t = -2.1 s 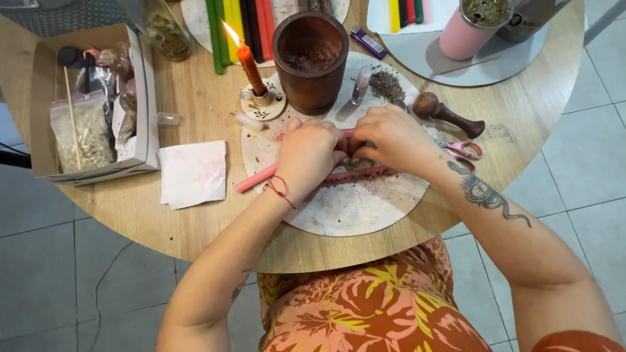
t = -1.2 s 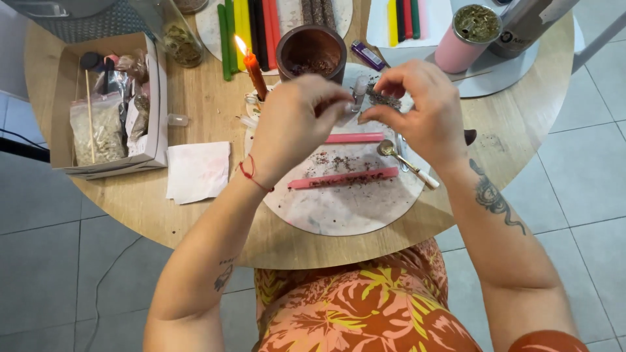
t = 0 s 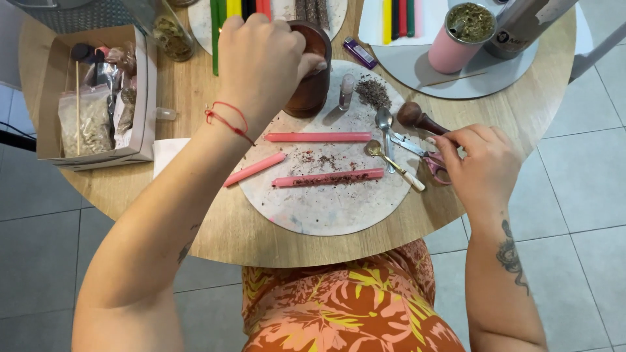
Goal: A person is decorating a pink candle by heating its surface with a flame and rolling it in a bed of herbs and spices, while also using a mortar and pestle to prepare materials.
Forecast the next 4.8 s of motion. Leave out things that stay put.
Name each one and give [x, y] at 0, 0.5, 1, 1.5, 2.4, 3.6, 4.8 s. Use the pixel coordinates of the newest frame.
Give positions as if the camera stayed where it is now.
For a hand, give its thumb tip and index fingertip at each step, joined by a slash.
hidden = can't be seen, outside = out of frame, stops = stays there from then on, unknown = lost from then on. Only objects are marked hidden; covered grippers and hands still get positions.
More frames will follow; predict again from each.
dark wooden mortar: [308, 70] [286, 59] [232, 221] [252, 236] [239, 235] [250, 220] [241, 215]
wooden pestle: [426, 123] [422, 124] [417, 121] [421, 119] [244, 235] [279, 221] [283, 211]
left hand: [323, 59]/[286, 58] [272, 84]/[285, 92] [206, 258]/[233, 248] [280, 283]/[221, 222] [284, 262]/[231, 200] [288, 256]/[245, 183] [287, 249]/[242, 178]
right hand: [440, 133]/[445, 140] [431, 135]/[434, 136] [406, 135]/[418, 140] [408, 141]/[421, 140] [274, 229]/[252, 220] [305, 198]/[300, 199] [324, 212]/[320, 215]

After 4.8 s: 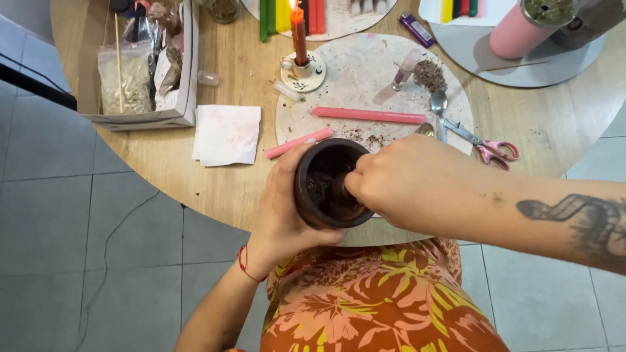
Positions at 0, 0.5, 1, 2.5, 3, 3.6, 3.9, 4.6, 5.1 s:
dark wooden mortar: [333, 184] [334, 186] [332, 180] [314, 201] [277, 140] [388, 47] [391, 51] [390, 44] [378, 61]
wooden pestle: [343, 187] [330, 191] hidden [352, 198] [533, 79] [534, 100] [498, 100] stops
left hand: [350, 226]/[316, 147] [348, 227]/[320, 148] [347, 225]/[322, 142] [338, 244]/[284, 162] [313, 177]/[238, 113] [399, 93]/[360, 9] [404, 95]/[364, 16] [404, 82]/[373, 9] [330, 123]/[333, 104]
right hand: [383, 192]/[378, 195] [341, 203]/[362, 194] [357, 171]/[356, 176] [372, 215]/[368, 180] [515, 86]/[529, 59] [537, 116]/[536, 105] [437, 91]/[451, 51] outside [391, 51]/[380, 60]

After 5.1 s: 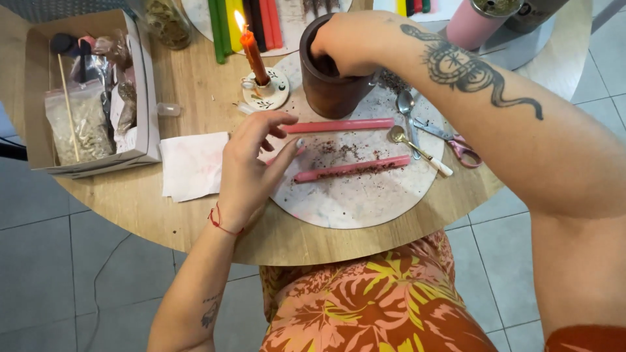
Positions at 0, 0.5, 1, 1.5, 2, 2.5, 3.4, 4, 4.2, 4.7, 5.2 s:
herb-coated pink candle: [352, 169] [352, 169] [353, 169] [353, 168] [353, 168] [351, 168] [336, 167] [337, 168] [339, 167] stops
left hand: [296, 142]/[295, 123] [314, 197]/[302, 173] [311, 180]/[305, 172] [311, 180]/[303, 167] [310, 178]/[295, 170] [306, 175]/[297, 164] [301, 175]/[295, 165] stops
right hand: [349, 57]/[340, 67] [347, 48]/[331, 49] unknown

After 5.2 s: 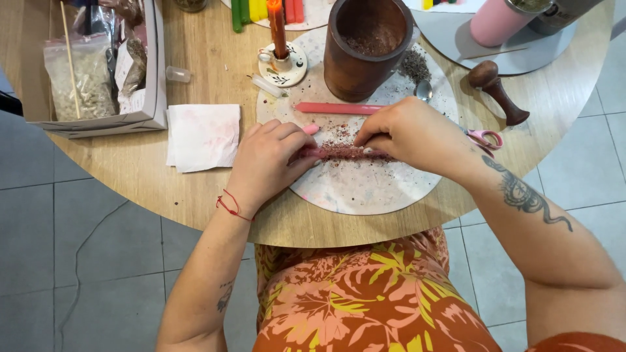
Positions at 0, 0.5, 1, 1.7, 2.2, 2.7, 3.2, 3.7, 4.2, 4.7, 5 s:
right hand: [369, 145]/[357, 146] [380, 145]/[368, 145] [389, 150]/[379, 147] [403, 151]/[391, 145] [404, 51]/[397, 37] [369, 40]/[357, 47] [376, 23]/[357, 26] [412, 143]/[399, 143] [402, 145]/[390, 143] [409, 141]/[397, 140] [408, 141]/[395, 140]

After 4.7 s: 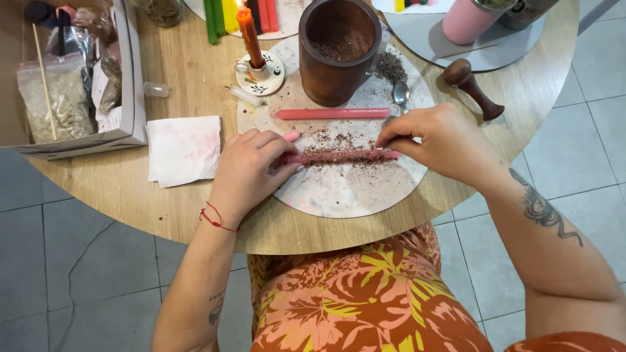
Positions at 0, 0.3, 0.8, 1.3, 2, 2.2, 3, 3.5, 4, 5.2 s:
herb-coated pink candle: [342, 156] [342, 156] [342, 156] [342, 156] [329, 159] [328, 159] [319, 160] [343, 157] stops
right hand: [388, 143]/[375, 142] [386, 143]/[374, 143] [387, 144]/[376, 145] [378, 145]/[368, 146] [330, 152]/[321, 154] [324, 154]/[315, 154] [312, 158]/[303, 157] [348, 36]/[335, 35] [345, 45]/[339, 52] [398, 146]/[393, 144]

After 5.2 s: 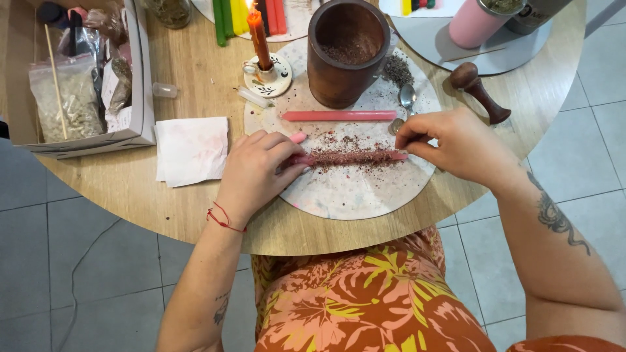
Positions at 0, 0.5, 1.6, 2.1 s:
herb-coated pink candle: [349, 157] [348, 158] [332, 161] [318, 163]
right hand: [406, 148]/[400, 146] [407, 149]/[399, 147] [337, 155]/[329, 153] [316, 160]/[308, 158]

